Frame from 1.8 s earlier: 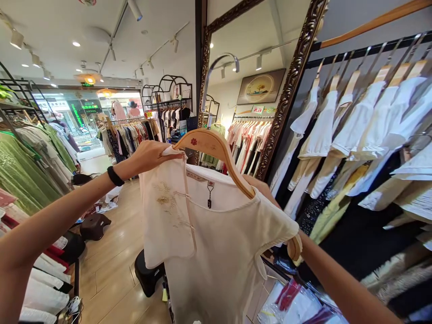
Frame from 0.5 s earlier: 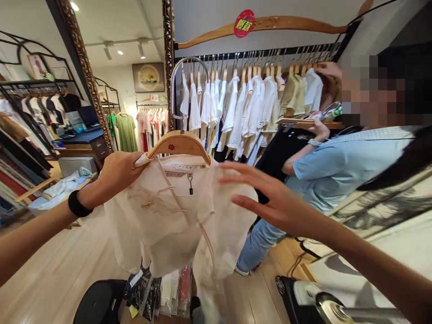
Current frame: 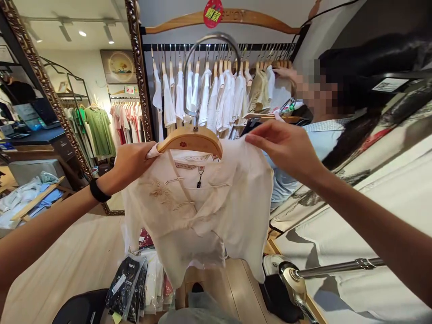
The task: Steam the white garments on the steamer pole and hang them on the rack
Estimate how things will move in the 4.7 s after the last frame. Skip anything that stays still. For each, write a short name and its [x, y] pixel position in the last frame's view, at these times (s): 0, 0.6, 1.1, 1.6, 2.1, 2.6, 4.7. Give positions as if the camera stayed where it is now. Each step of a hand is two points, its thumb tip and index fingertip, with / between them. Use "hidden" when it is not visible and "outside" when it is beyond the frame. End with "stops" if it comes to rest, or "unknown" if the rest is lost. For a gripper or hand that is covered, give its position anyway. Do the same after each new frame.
white embroidered blouse on a wooden hanger: [197, 205] [236, 188] [246, 170] [228, 152] [217, 159] [218, 158] [169, 138]
left hand: [157, 151]/[152, 154] [203, 132]/[188, 144] [212, 120]/[203, 127] [193, 128]/[194, 119] [192, 112]/[191, 116] [211, 123]/[208, 127] [157, 76]/[146, 82]
right hand: [244, 137]/[247, 139] [271, 144]/[270, 148] [284, 118]/[270, 113] [247, 107]/[252, 112] [241, 117]/[244, 119] [241, 123]/[244, 125] [248, 158]/[243, 150]

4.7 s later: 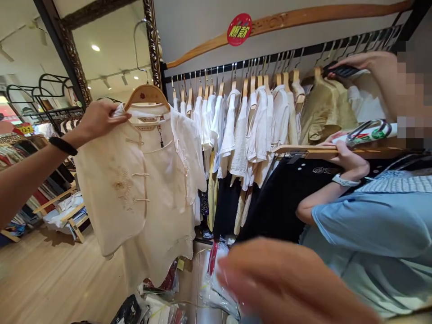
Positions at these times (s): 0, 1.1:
white embroidered blouse on a wooden hanger: [145, 184] [207, 196]
left hand: [130, 115]/[117, 123] [229, 134]/[216, 143]
right hand: [237, 293]/[214, 281] [212, 111]/[213, 117]

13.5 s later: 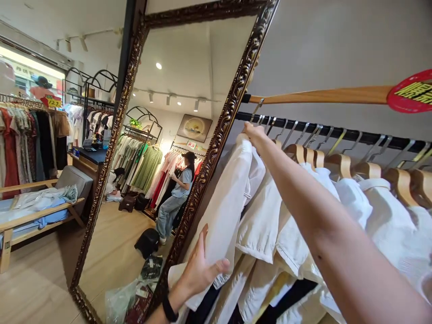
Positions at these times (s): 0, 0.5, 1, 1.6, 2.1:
white embroidered blouse on a wooden hanger: [221, 207] [228, 210] [234, 212] outside hidden

